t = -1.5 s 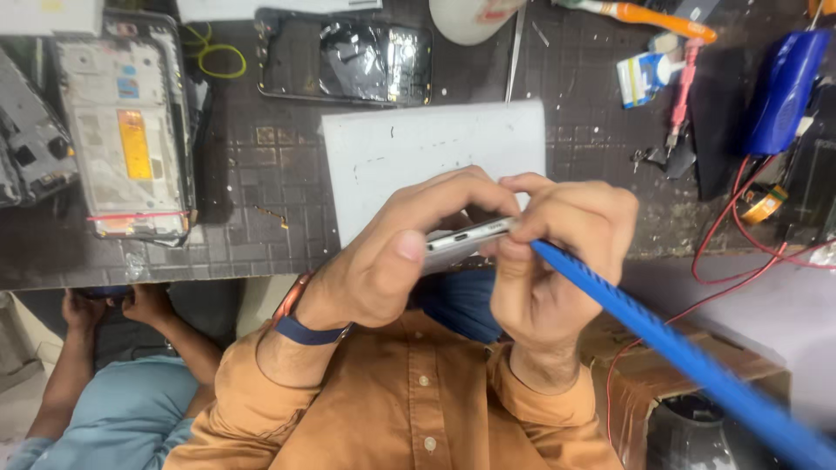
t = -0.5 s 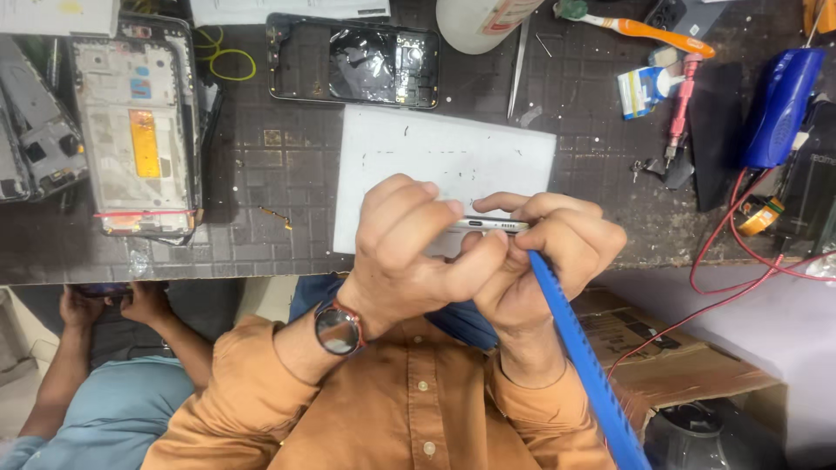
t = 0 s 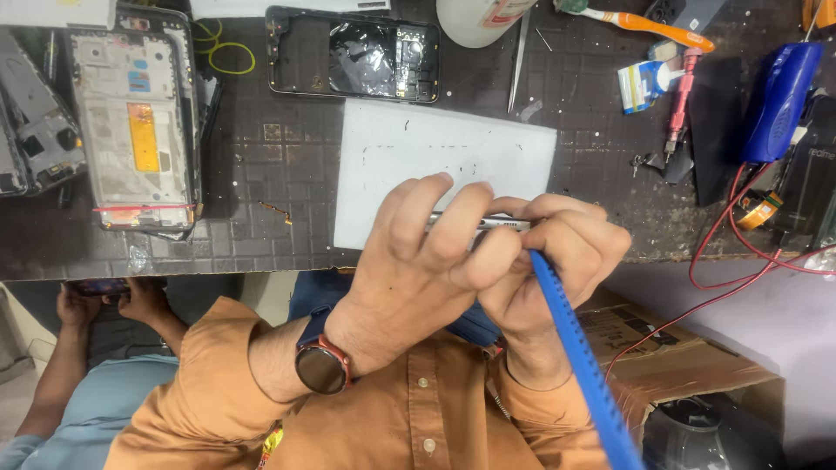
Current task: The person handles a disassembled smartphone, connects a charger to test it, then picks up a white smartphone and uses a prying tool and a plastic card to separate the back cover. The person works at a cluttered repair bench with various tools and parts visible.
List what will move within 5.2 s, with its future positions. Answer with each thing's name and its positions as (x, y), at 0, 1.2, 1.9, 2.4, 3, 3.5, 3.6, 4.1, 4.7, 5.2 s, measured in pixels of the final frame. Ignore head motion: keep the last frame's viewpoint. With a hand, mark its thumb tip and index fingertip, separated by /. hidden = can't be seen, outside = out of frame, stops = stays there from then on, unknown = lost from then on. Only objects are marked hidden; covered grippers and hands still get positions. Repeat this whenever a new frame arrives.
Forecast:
blue prying tool: (581, 355) (666, 98) stops
black and orange plastic card: (717, 131) (717, 131) (814, 157) (742, 289) (704, 347) (701, 323) (700, 324) (732, 309) (685, 330) (676, 366)
left hand: (489, 232)/(501, 236) (489, 223)/(514, 232) (495, 229)/(519, 235) (509, 229)/(518, 229) (498, 224)/(514, 225) (496, 229)/(510, 229) (496, 224)/(517, 226) (509, 233)/(505, 227) (508, 234)/(510, 231) (505, 244)/(503, 232)
right hand: (504, 219)/(531, 233) (688, 160)/(740, 137) outside (625, 247)/(700, 241) (532, 237)/(569, 233) (539, 232)/(559, 234) (536, 228)/(556, 235) (556, 243)/(577, 244) (528, 234)/(554, 240) (513, 242)/(555, 243)

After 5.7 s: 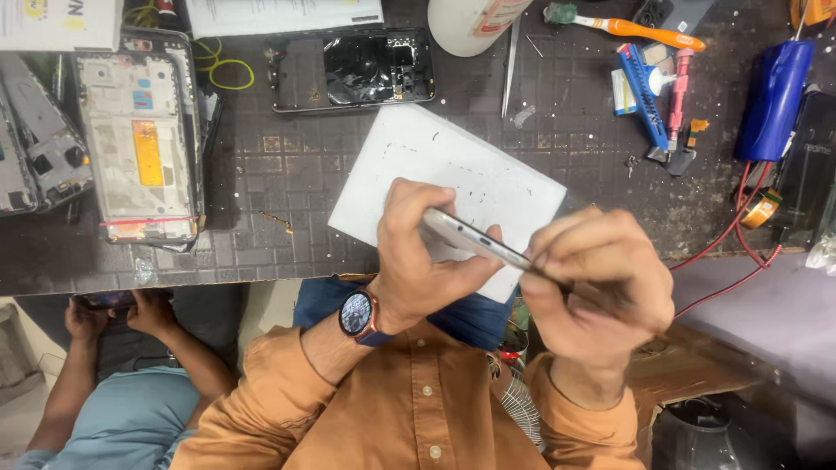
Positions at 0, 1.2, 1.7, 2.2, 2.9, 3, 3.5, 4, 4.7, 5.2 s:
white smartphone: (477, 240) (445, 301) (449, 315) (440, 313) (427, 300) (429, 294) (449, 272) (447, 205) (433, 187) (441, 191)
black and orange plastic card: (627, 313) (605, 400) (654, 350) (599, 224) (556, 184) (587, 183) (674, 216) (637, 267) (612, 261) (606, 246)
white foam pad: (445, 202) (471, 188) stops
left hand: (501, 233)/(447, 188) (474, 314)/(494, 243) (477, 327)/(511, 255) (475, 327)/(477, 259) (455, 311)/(446, 241) (459, 303)/(462, 239) (483, 289)/(522, 225) (390, 193)/(435, 110) (345, 132)/(428, 84) (364, 122)/(449, 90)
right hand: (521, 264)/(561, 261) (530, 320)/(520, 299) (534, 298)/(525, 291) (632, 340)/(595, 286) (497, 233)/(549, 181) (530, 254)/(570, 185) (512, 271)/(550, 234) (524, 264)/(545, 235) (510, 262)/(506, 256) (507, 252)/(501, 269)

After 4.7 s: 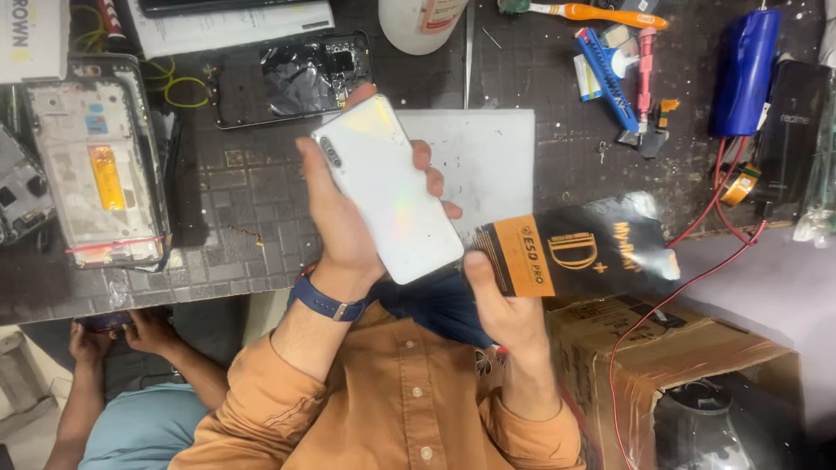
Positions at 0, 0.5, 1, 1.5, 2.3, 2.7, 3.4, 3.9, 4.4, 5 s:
white smartphone: (388, 189) (397, 193) (397, 195) (402, 198) (417, 220) (418, 222) (423, 223) (417, 222) (424, 235) (425, 237)
black and orange plastic card: (575, 248) (569, 233) (563, 225) (561, 237) (575, 185) (585, 181) (590, 174) (588, 148) (595, 162) (582, 182)
left hand: (291, 142)/(372, 86) (310, 130)/(396, 91) (314, 129)/(400, 94) (332, 130)/(413, 107) (367, 138)/(437, 131) (373, 137)/(443, 137) (383, 140)/(453, 140) (371, 140)/(435, 133) (388, 149)/(445, 151) (441, 173)/(456, 165)
right hand: (476, 257)/(472, 252) (474, 247)/(470, 265) (472, 251)/(472, 265) (467, 240)/(460, 242) (473, 194)/(469, 188) (475, 185)/(470, 175) (486, 172)/(478, 170) (480, 168)/(477, 169) (485, 182)/(481, 205) (488, 187)/(485, 185)

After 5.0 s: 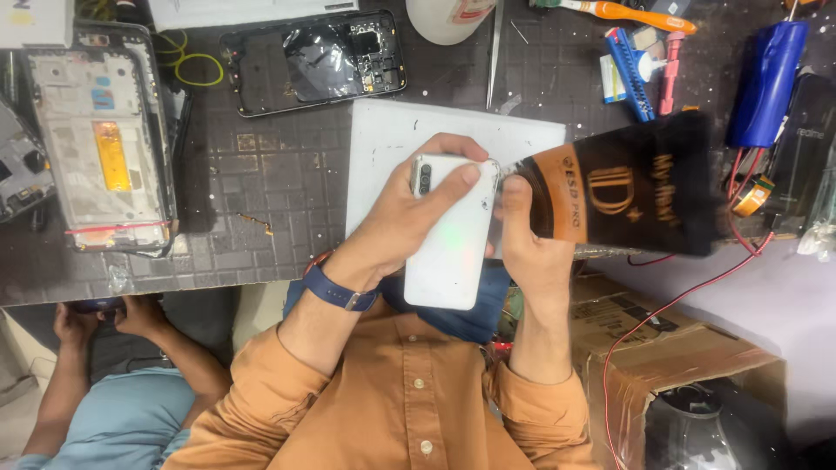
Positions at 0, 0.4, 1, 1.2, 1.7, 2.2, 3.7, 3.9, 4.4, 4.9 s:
black and orange plastic card: (617, 185) (613, 178) (567, 160) (559, 160) (566, 136) (561, 134) (519, 137) (518, 134) (555, 114) (583, 66)
left hand: (474, 167)/(488, 159) (478, 172)/(490, 166) (474, 169)/(489, 165) (474, 169)/(489, 164) (476, 167)/(493, 166) (476, 171)/(496, 160) (438, 137)/(492, 168) (441, 139)/(486, 170) (427, 136)/(489, 160) (409, 131)/(490, 164)
right hand: (516, 184)/(512, 181) (518, 185)/(515, 180) (511, 168)/(515, 160) (509, 171)/(512, 157) (512, 185)/(505, 168) (509, 166)/(504, 171) (502, 172)/(505, 177) (496, 162)/(502, 184) (499, 152)/(492, 157) (518, 159)/(521, 140)

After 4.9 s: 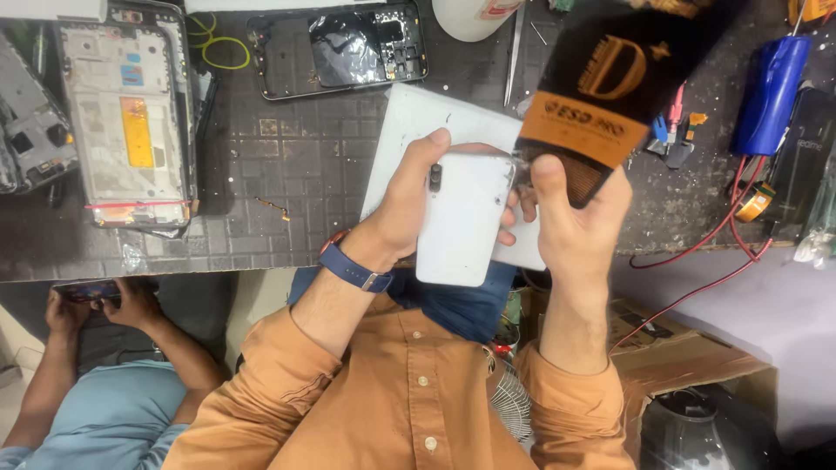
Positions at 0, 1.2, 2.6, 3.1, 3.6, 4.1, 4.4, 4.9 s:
white smartphone: (464, 219) (516, 236) (517, 242) (449, 201) (446, 238) (437, 375) (441, 371) (454, 384)
black and orange plastic card: (614, 76) (708, 342) (584, 285) (557, 347) (590, 96) (573, 283) (570, 271) (623, 345)
left hand: (441, 129)/(515, 166) (528, 211)/(507, 211) (517, 199)/(495, 222) (414, 139)/(413, 165) (429, 132)/(427, 180) (467, 317)/(472, 311) (460, 322)/(482, 312) (442, 296)/(504, 331)
right hand: (547, 160)/(548, 144) (550, 259)/(569, 252) (546, 269)/(564, 253) (513, 242)/(520, 208) (564, 254)/(602, 213) (505, 351)/(501, 336) (519, 349)/(508, 315) (519, 349)/(514, 344)

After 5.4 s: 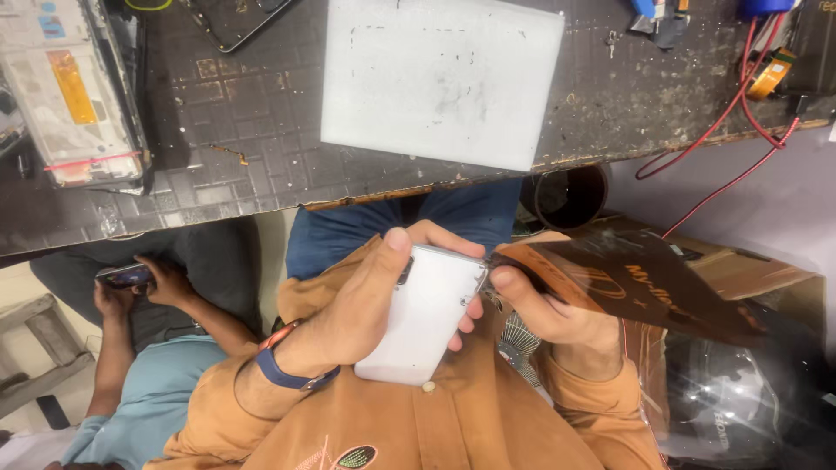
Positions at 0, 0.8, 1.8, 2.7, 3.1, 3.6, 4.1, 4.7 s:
white smartphone: (421, 315) (421, 322) (380, 304) (375, 242) (370, 228) (398, 233) (448, 308) (453, 320)
black and orange plastic card: (624, 281) (544, 332) (516, 327) (569, 314) (537, 304) (566, 246) (546, 221) (485, 242)
left hand: (394, 227)/(471, 257) (412, 243)/(468, 264) (311, 242)/(419, 248) (273, 233)/(398, 213) (273, 237)/(385, 202) (309, 263)/(403, 198) (396, 269)/(441, 268) (435, 295)/(462, 273)
right hand: (499, 268)/(503, 250) (489, 262)/(474, 275) (439, 348)/(432, 353) (468, 306)/(451, 330) (453, 313)/(440, 329) (497, 286)/(482, 259) (537, 259)/(528, 251) (520, 267)/(525, 257)

